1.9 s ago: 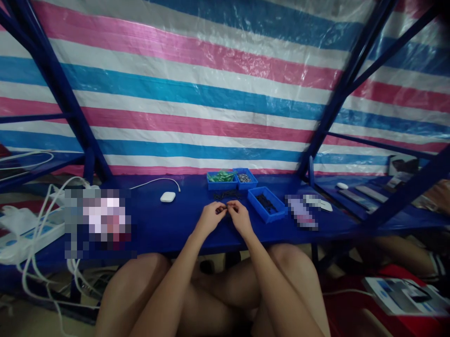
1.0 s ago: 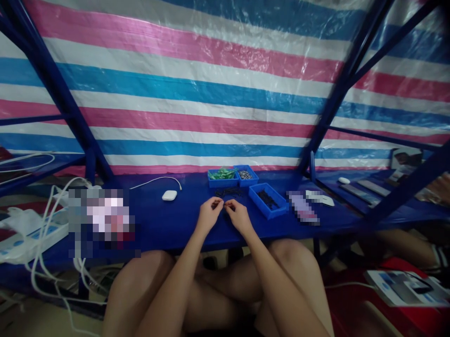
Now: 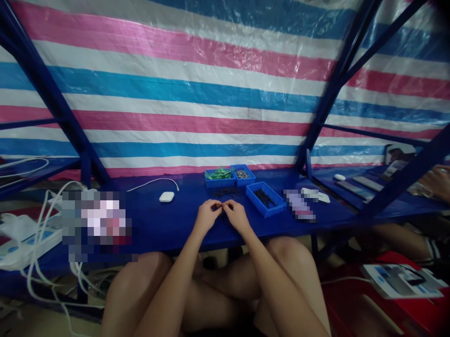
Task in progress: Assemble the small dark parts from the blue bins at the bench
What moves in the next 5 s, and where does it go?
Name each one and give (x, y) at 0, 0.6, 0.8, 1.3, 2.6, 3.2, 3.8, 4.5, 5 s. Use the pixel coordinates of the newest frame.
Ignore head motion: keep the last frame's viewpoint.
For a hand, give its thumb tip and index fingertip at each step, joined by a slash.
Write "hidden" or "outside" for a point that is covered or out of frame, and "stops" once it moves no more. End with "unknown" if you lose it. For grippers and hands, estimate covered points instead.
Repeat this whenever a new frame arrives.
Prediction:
small dark part: hidden hidden hidden hidden hidden hidden (230, 197) (219, 202) (219, 201)
right hand: (225, 204)/(222, 208) (223, 205)/(221, 205) (227, 201)/(226, 203) (227, 202)/(225, 206) (227, 205)/(223, 199) (235, 199)/(234, 197) (232, 201)/(229, 196) (222, 205)/(221, 206) (223, 204)/(220, 204)

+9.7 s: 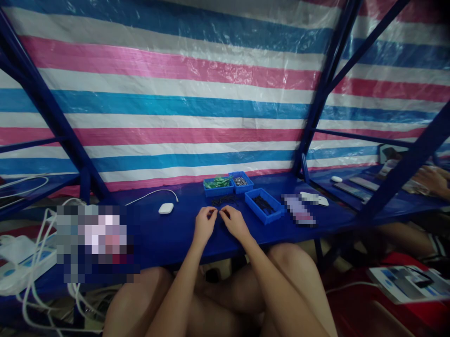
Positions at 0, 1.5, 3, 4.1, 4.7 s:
right hand: (222, 212)/(220, 214) (226, 209)/(224, 210) (228, 211)/(227, 204) (227, 209)/(224, 208) (223, 213)/(221, 213)

